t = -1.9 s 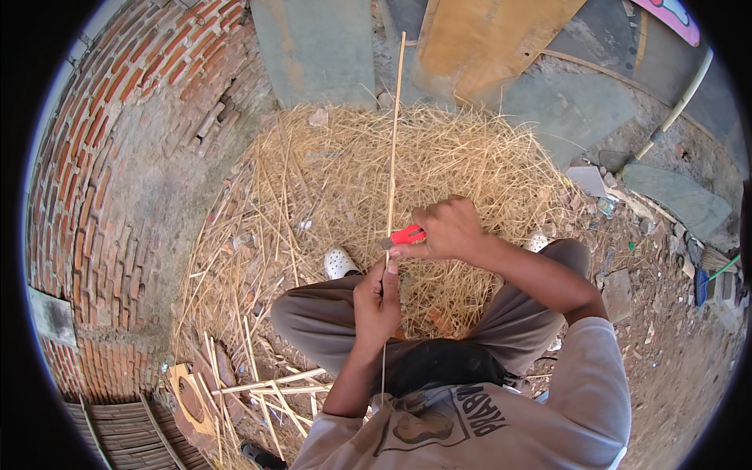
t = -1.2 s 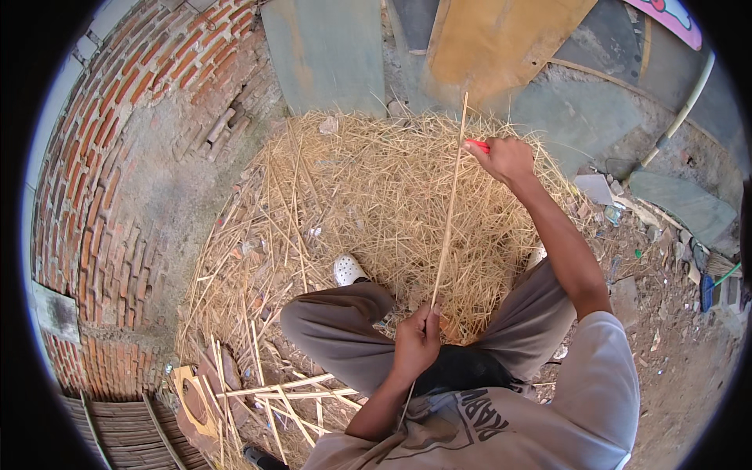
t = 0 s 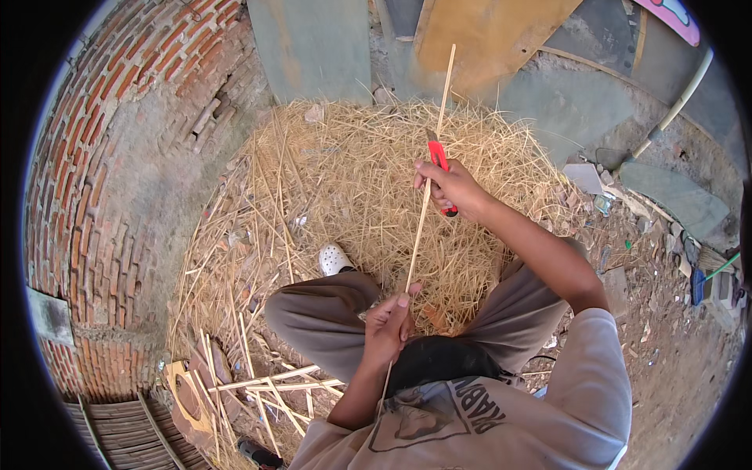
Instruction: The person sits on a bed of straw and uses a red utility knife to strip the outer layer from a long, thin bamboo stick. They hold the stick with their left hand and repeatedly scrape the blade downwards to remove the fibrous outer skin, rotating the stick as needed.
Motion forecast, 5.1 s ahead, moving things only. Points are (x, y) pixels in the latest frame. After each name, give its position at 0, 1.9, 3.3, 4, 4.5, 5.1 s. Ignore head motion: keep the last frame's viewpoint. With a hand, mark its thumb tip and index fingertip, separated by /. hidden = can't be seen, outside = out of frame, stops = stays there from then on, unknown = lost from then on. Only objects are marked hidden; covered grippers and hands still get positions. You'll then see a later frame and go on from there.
long thin bamboo stick: (419, 229) (393, 232) (400, 236) (392, 218) (393, 223) (435, 252)
red utility knife: (441, 167) (416, 188) (424, 177) (445, 188) (420, 204) (474, 130)
left hand: (403, 295)/(417, 285) (396, 264)/(399, 254) (402, 279)/(404, 265) (388, 278)/(392, 260) (390, 286)/(395, 280) (419, 341)/(421, 325)
right hand: (417, 162)/(422, 185) (401, 208)/(434, 187) (410, 193)/(444, 173) (430, 196)/(462, 191) (408, 218)/(439, 200) (455, 143)/(482, 136)

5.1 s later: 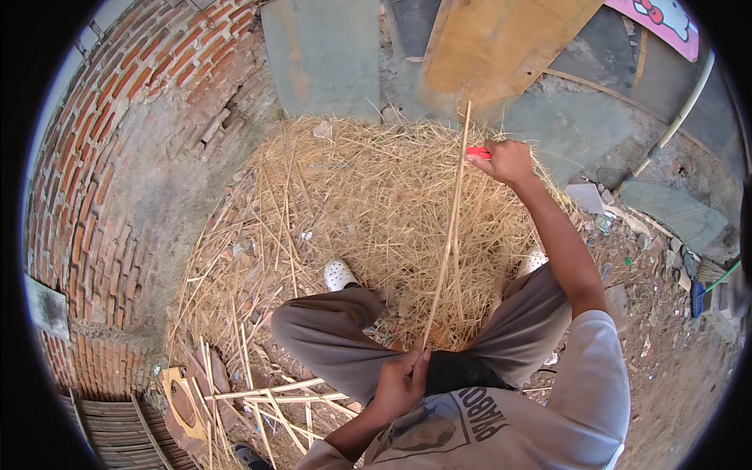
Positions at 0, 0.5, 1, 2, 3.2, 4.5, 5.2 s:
long thin bamboo stick: (443, 270) (411, 315) (406, 250) (400, 245) (414, 264) (417, 264) (395, 251)
red utility knife: (481, 153) (456, 187) (424, 230) (424, 226) (438, 197) (442, 198) (483, 172)
left hand: (426, 356)/(428, 341) (402, 387)/(408, 374) (402, 289)/(409, 275) (398, 303)/(402, 286) (412, 334)/(418, 319) (410, 337)/(414, 321) (387, 335)/(394, 321)
right hand: (462, 165)/(488, 159) (550, 130)/(561, 151) (407, 237)/(427, 236) (406, 254)/(445, 238) (432, 200)/(463, 190) (430, 214)/(458, 196) (466, 176)/(493, 188)

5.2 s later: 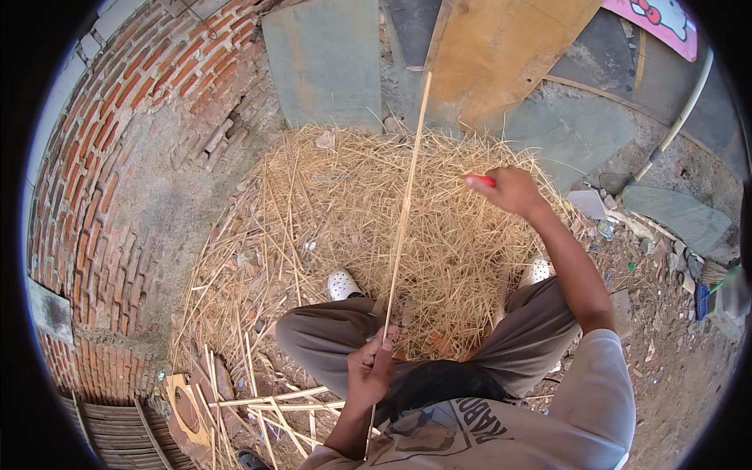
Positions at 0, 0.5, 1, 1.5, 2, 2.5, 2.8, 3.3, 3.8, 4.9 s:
long thin bamboo stick: (396, 261) (409, 269) (400, 273) (408, 278) (431, 293) (421, 315) (389, 263) (397, 257) (415, 273) (406, 255)
red utility knife: (484, 181) (438, 222) (430, 220) (441, 223) (474, 173) (453, 205) (438, 229) (420, 260) (440, 205) (425, 256)
left hand: (388, 344)/(396, 330) (398, 356)/(401, 338) (393, 360)/(393, 344) (395, 362)/(397, 349) (402, 391)/(408, 377) (397, 404)/(403, 392) (385, 331)/(395, 316) (397, 316)/(406, 302) (412, 333)/(422, 319) (404, 339)/(410, 321)
right hand: (467, 186)/(494, 197) (426, 240)/(456, 221) (416, 234)/(451, 224) (427, 235)/(457, 223) (461, 180)/(487, 180) (540, 143)/(553, 166) (422, 238)/(456, 236) (406, 280)/(440, 259) (427, 222)/(459, 205) (413, 276)/(446, 252)

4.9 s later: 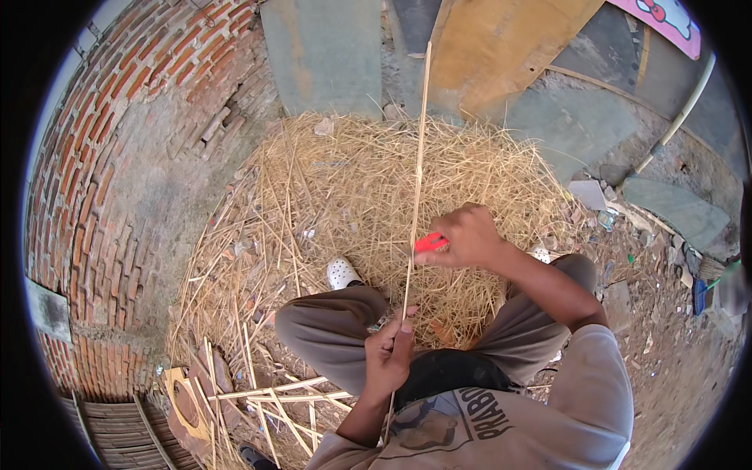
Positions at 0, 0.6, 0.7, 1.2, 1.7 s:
long thin bamboo stick: (412, 241) (478, 289) (430, 282) (410, 242) (433, 258)
red utility knife: (431, 242) (555, 124) (542, 139) (430, 263) (458, 183)
left hand: (410, 327)/(416, 309) (418, 387)/(426, 374) (411, 382)/(420, 369) (403, 319)/(408, 302) (420, 343)/(424, 327)
right hand: (419, 262)/(452, 238) (537, 113)/(548, 133) (545, 114)/(555, 138) (423, 280)/(449, 253) (446, 197)/(475, 183)

